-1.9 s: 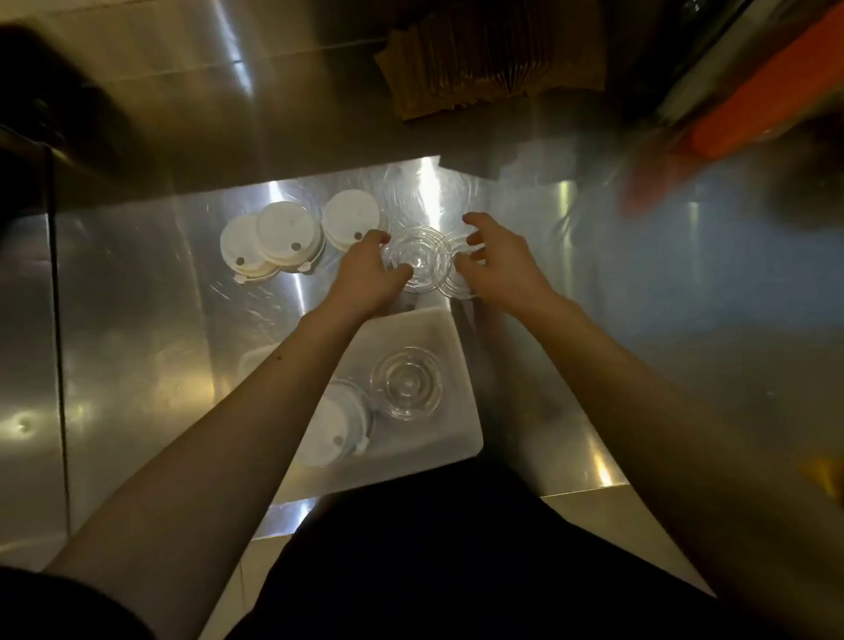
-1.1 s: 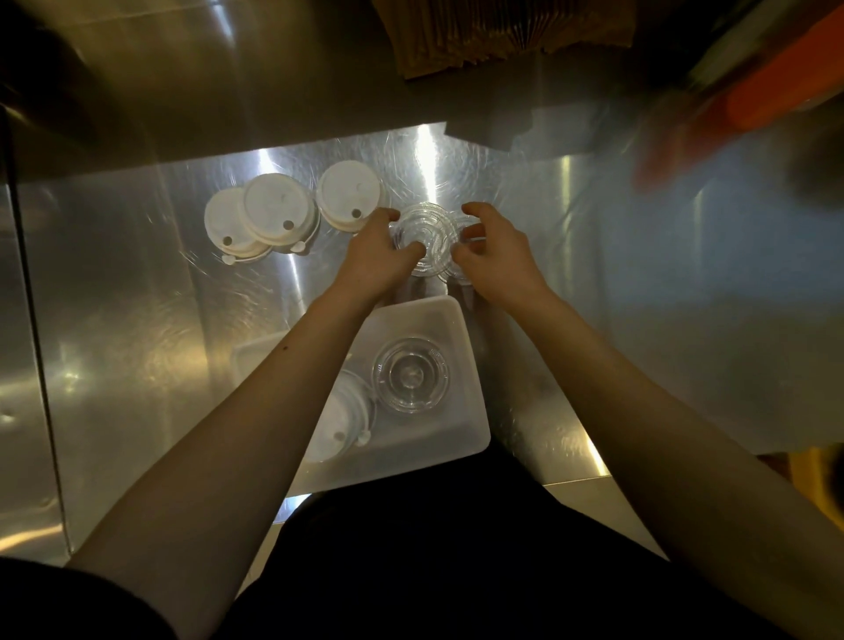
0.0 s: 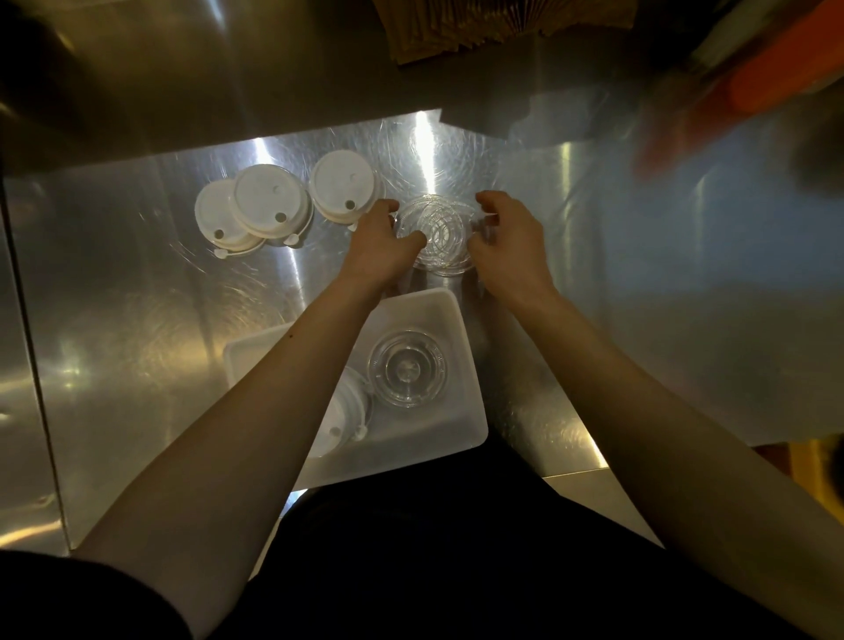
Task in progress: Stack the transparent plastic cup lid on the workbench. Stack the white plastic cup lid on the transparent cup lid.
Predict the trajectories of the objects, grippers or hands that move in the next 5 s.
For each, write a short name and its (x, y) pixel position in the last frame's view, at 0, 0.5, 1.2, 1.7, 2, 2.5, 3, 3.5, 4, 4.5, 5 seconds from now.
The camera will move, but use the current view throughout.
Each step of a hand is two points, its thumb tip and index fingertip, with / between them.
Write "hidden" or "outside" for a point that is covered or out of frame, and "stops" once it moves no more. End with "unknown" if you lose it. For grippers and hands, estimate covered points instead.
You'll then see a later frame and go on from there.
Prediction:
white plastic cup lid: (343, 183) (343, 183) (343, 183) (343, 183) (343, 183) (343, 183) (343, 183) (343, 183) (343, 184) (347, 185) (319, 200)
left hand: (422, 236)/(395, 203) (414, 226)/(405, 212) (396, 195)/(412, 212) (406, 238)/(416, 238) (401, 248)/(407, 257) (404, 246)/(417, 244) (384, 235)/(375, 215) (334, 228)/(315, 214) (335, 209)/(316, 192) (334, 201)/(306, 179) (281, 226)/(281, 219)
right hand: (475, 236)/(482, 196) (481, 246)/(487, 209) (481, 233)/(479, 214) (487, 241)/(482, 216) (479, 251)/(473, 240) (472, 248)/(472, 222) (470, 239)/(474, 200) (403, 215)/(409, 167) (364, 185)/(368, 142) (371, 185)/(378, 148) (341, 201)/(346, 163)

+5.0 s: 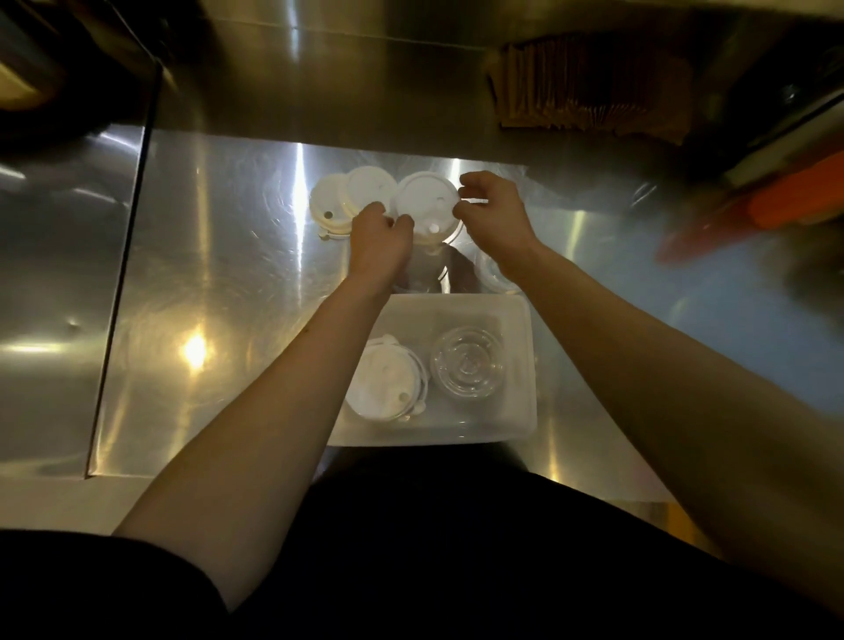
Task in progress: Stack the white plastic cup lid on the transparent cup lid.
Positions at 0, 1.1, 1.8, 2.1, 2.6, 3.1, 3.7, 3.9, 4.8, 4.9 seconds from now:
white plastic cup lid: (427, 206) (377, 197) (372, 196) (374, 193) (367, 185) (369, 209) (369, 226) (375, 233) (350, 223) (345, 216)
white plastic cup lid: (368, 193) hidden hidden (381, 208) (374, 200) (376, 222) (374, 237) (379, 243) (355, 232) (350, 225)
left hand: (402, 215)/(396, 212) (357, 199)/(339, 196) (357, 199)/(335, 192) (360, 196)/(335, 184) (342, 191)/(326, 177) (337, 218)/(323, 197) (325, 230)/(318, 211) (331, 239)/(322, 222) (307, 220)/(303, 213) (304, 210)/(301, 205)
right hand: (454, 208)/(461, 182) (388, 194)/(397, 170) (384, 189)/(387, 178) (386, 189)/(388, 176) (384, 182)/(391, 169) (391, 210)/(398, 192) (387, 239)/(401, 207) (392, 247)/(410, 214) (360, 224)/(375, 210) (354, 218)/(372, 206)

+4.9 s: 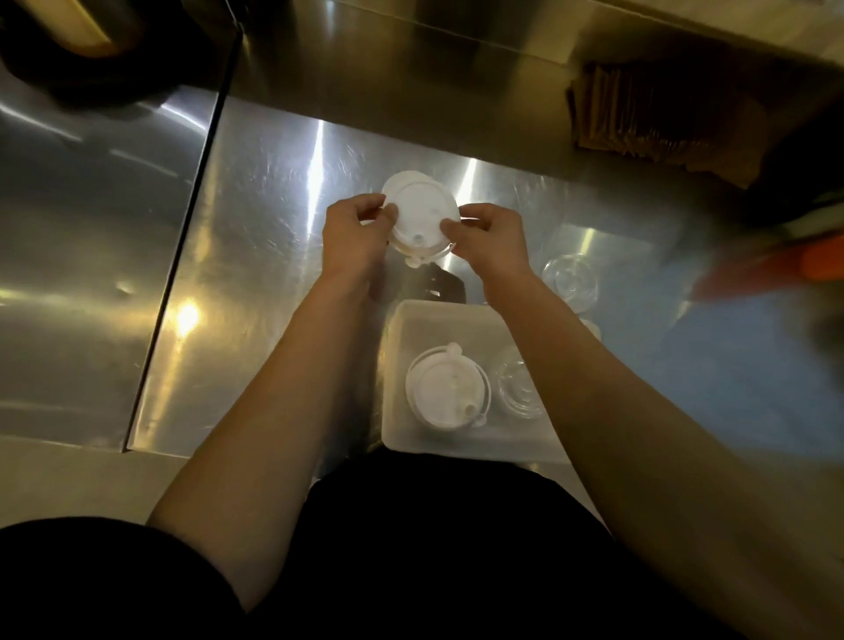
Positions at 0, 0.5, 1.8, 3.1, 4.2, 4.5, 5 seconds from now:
white plastic cup lid: (423, 216) (410, 182) (412, 189) (420, 212) (445, 279) (463, 322) (502, 397)
white plastic cup lid: (407, 194) hidden (420, 218) (425, 236) (446, 269) (456, 295) (466, 344)
left hand: (391, 207)/(383, 200) (389, 172)/(385, 166) (398, 199)/(388, 193) (402, 213)/(398, 216) (408, 250)/(413, 245) (422, 284)/(424, 274) (436, 356)/(422, 344)
right hand: (440, 222)/(455, 211) (426, 202)/(444, 204) (433, 206)/(452, 199) (439, 226)/(450, 227) (483, 260)/(483, 252) (499, 288)/(497, 275) (504, 320)/(499, 304)

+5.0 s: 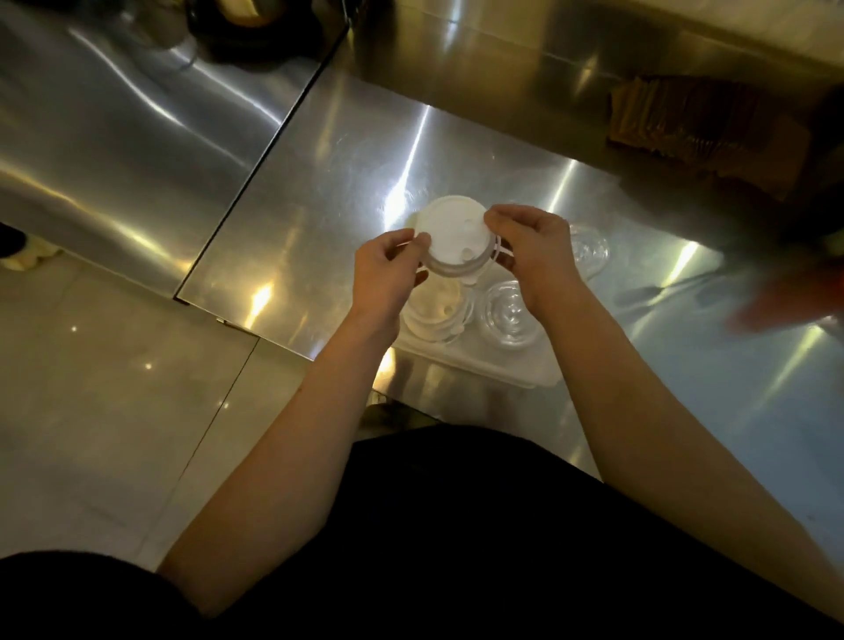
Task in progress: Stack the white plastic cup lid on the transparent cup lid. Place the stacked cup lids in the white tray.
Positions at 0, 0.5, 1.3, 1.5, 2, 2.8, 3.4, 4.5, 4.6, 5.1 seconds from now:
white plastic cup lid: (455, 231) (432, 268) (432, 285) (431, 289) stops
white plastic cup lid: (455, 245) (434, 280) hidden hidden hidden hidden hidden hidden hidden hidden
left hand: (423, 237)/(418, 236) (405, 283)/(393, 279) (412, 295)/(399, 291) (411, 300)/(396, 292) (412, 298)/(396, 287) (443, 273)/(424, 249) (551, 226)/(535, 202) (580, 223)/(574, 204) (579, 226)/(573, 207) (567, 226)/(561, 218)
right hand: (487, 218)/(489, 212) (459, 256)/(461, 245) (459, 275)/(460, 265) (457, 278)/(458, 268) (456, 277)/(462, 264) (502, 267)/(504, 249) (605, 240)/(616, 220) (613, 248)/(636, 239) (609, 250)/(631, 243) (603, 262)/(610, 257)

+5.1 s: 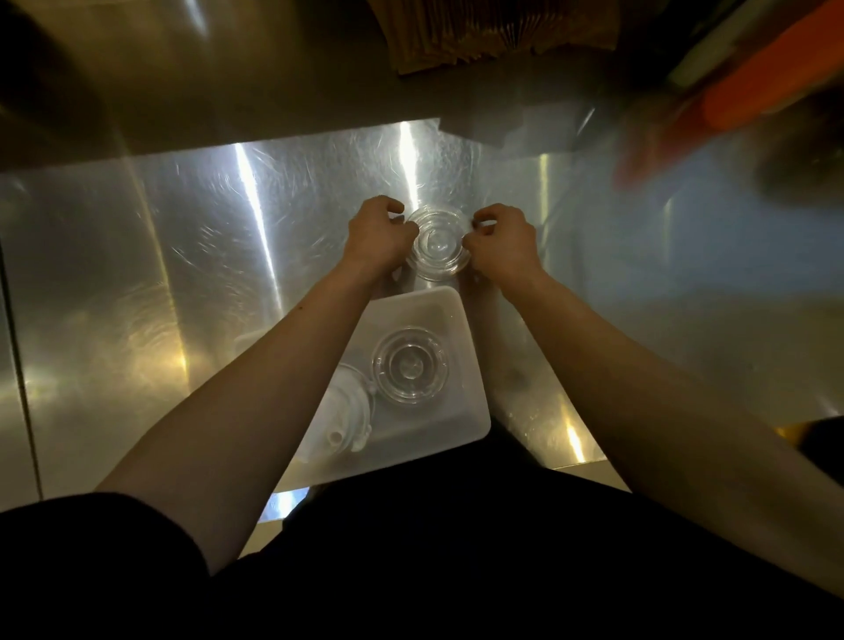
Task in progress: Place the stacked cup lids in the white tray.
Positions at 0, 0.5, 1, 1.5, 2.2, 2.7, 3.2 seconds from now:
transparent plastic cup lid: (438, 241) (436, 232) (425, 218) (406, 306) (411, 364) (409, 372) (412, 372)
transparent plastic cup lid: (438, 245) (436, 236) (425, 219) (407, 304) (412, 362) (410, 371) (413, 372)
left hand: (412, 228)/(402, 213) (402, 221)/(404, 210) (383, 208)/(381, 196) (351, 299)/(354, 280) (368, 335)/(375, 309) (365, 347)/(378, 314) (370, 353)/(393, 340)
right hand: (470, 240)/(475, 223) (470, 234)/(468, 220) (467, 212)/(465, 192) (447, 289)/(443, 272) (453, 373)/(454, 338) (431, 402)/(437, 379) (421, 404)/(437, 399)

